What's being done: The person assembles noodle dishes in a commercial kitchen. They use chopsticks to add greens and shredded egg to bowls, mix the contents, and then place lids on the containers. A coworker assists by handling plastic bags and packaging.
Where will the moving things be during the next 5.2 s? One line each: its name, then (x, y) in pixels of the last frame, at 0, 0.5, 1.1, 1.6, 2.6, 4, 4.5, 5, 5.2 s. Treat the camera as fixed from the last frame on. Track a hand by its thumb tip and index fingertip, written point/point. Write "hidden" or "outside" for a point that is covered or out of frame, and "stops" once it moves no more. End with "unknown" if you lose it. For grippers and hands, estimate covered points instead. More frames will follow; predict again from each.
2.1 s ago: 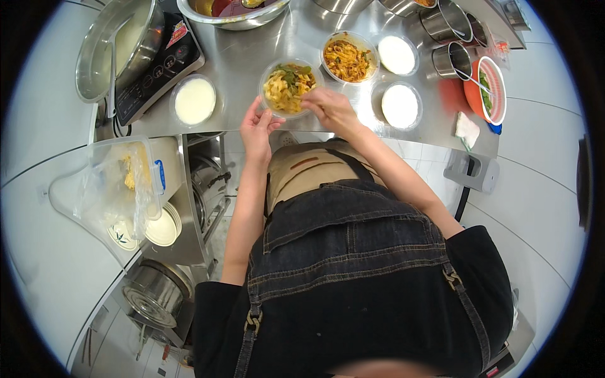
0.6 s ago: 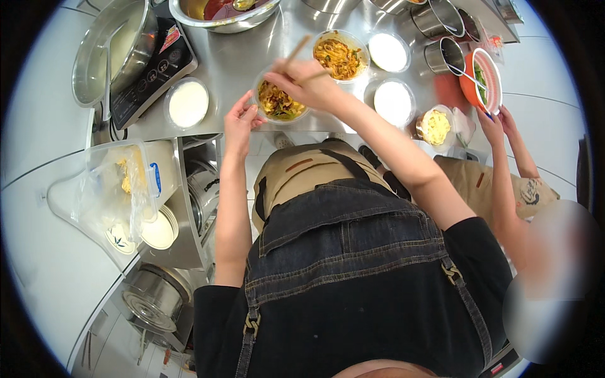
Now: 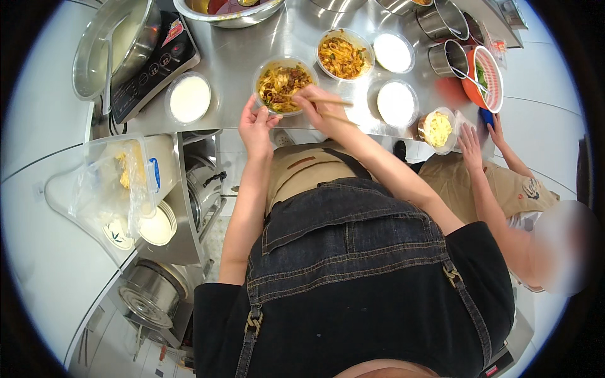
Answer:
long wooden chopsticks: (324, 106) (326, 81) (354, 79) (344, 70) (324, 96) (347, 83) (331, 85) (313, 73) (335, 73)
left hand: (265, 108)/(257, 96) (263, 109)/(257, 98) (267, 110)/(257, 99) (266, 112)/(256, 100) (263, 111)/(248, 100) (262, 110)/(247, 96) stops
right hand: (296, 100)/(298, 99) (301, 79)/(303, 78) (344, 65)/(336, 73) (333, 58)/(329, 62) (301, 90)/(300, 88) (327, 70)/(329, 73) (306, 81)/(307, 84) (294, 67)/(292, 68) (314, 64)/(315, 67)

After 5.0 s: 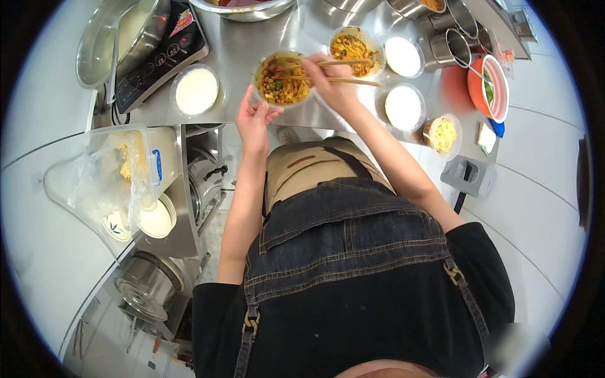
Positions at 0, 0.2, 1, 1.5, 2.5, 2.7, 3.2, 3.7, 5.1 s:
long wooden chopsticks: (326, 72) (348, 74) (327, 90) (313, 44) (347, 72) (350, 80) (333, 71) (343, 70) (475, 156)
clear plastic bowl of sauced noodles: (284, 79) (284, 79) (284, 80) (281, 78) (286, 73) (287, 73) (285, 73) (288, 71) (339, 83)
clear plastic bowl of yellow noodles: (441, 135) (441, 135) (441, 135) (441, 135) (441, 135) (441, 135) (441, 135) (441, 135) (457, 142)
left hand: (265, 103)/(253, 87) (267, 102)/(254, 87) (268, 104)/(255, 89) (259, 102)/(248, 87) (278, 100)/(259, 88) (280, 100)/(260, 88) (279, 98)/(260, 86) (280, 98)/(261, 86) (427, 141)/(422, 127)
right hand: (307, 64)/(305, 65) (327, 63)/(328, 66) (296, 79)/(298, 83) (300, 42)/(304, 43) (328, 61)/(327, 68) (328, 67)/(330, 69) (303, 63)/(302, 69) (321, 55)/(325, 58) (471, 146)/(467, 149)

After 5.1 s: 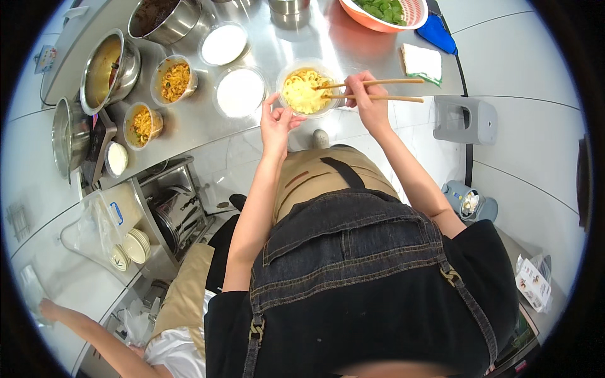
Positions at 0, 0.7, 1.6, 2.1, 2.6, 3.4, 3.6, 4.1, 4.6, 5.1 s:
long wooden chopsticks: (369, 90) (368, 71) (347, 99) (379, 95) (371, 96) (355, 96) (377, 78) (354, 91) (366, 101) (365, 60)
right hand: (350, 79)/(348, 88) (350, 59)/(347, 65) (320, 92)/(325, 87) (356, 80)/(358, 83) (351, 85)/(349, 90) (330, 89)/(330, 89) (357, 68)/(358, 71) (329, 87)/(330, 87) (335, 98)/(335, 98) (332, 63)/(334, 65)

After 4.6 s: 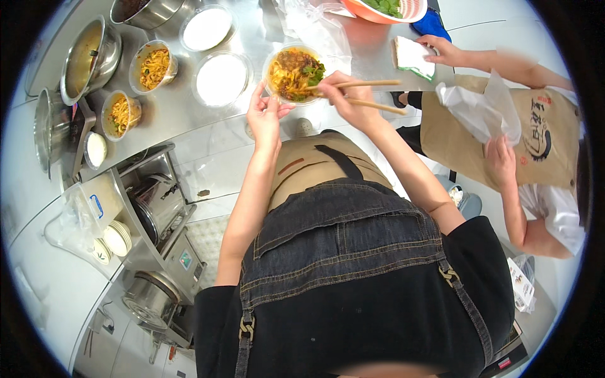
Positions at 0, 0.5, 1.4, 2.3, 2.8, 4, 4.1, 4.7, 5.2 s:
long wooden chopsticks: (355, 93) (358, 50) (355, 86) (354, 53) (335, 88) (361, 96) (356, 94) (368, 55) (312, 19)
left hand: (274, 97)/(265, 82) (279, 98)/(268, 83) (280, 92)/(269, 78) (278, 89)/(268, 74) (279, 89)/(267, 75) (278, 88)/(268, 74) stops
right hand: (321, 88)/(322, 88) (321, 50)/(323, 53) (325, 77)/(324, 78) (336, 42)/(331, 48) (308, 84)/(307, 81) (324, 84)/(323, 81) (322, 83)/(323, 81) (346, 47)/(339, 52) (298, 20)/(301, 21)

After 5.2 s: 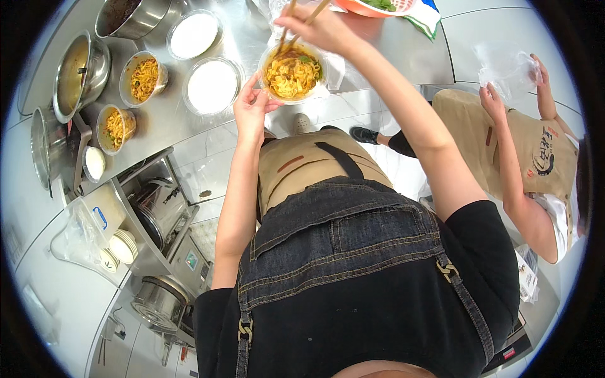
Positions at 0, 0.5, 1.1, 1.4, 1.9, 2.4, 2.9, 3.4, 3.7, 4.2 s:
long wooden chopsticks: (299, 21) (351, 84) (355, 62) (372, 76) (368, 66) (379, 65) (365, 50) (361, 25) (346, 29) (375, 59)
left hand: (266, 91)/(259, 75) (277, 92)/(263, 80) (276, 92)/(263, 80) (277, 93)/(263, 81) (279, 92)/(263, 81) (278, 91)/(261, 80) (273, 90)/(259, 78) (270, 86)/(258, 72) stops
right hand: (284, 23)/(288, 23) (327, 68)/(329, 69) (332, 55)/(328, 60) (346, 62)/(342, 66) (345, 55)/(340, 62) (353, 51)/(348, 53) (356, 34)/(349, 40) (340, 17)/(333, 25) (319, 30)/(315, 39) (341, 51)/(339, 50)

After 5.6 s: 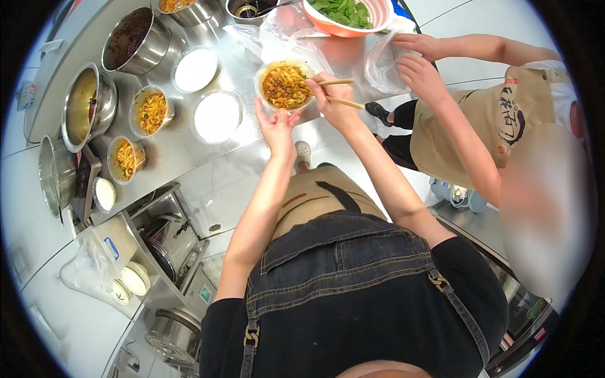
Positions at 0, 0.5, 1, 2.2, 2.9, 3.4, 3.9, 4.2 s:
long wooden chopsticks: (333, 91) (330, 92) (345, 100) (404, 305) (480, 265) (497, 234) (488, 224) (493, 228)
white paper tissue: hidden hidden hidden hidden (521, 248) (518, 241) (502, 244) (504, 240)
left hand: (282, 111)/(257, 102) (285, 106)/(264, 99) (284, 147)/(275, 138) (410, 309)/(405, 309) (474, 274)/(468, 277) (491, 245)/(488, 240) (485, 233)/(481, 233) (487, 236)/(483, 238)
right hand: (312, 80)/(315, 83) (313, 81)/(318, 84) (329, 85)/(325, 85) (394, 320)/(394, 315) (465, 280)/(463, 277) (513, 231)/(513, 230) (493, 237)/(489, 229) (496, 228)/(495, 223)

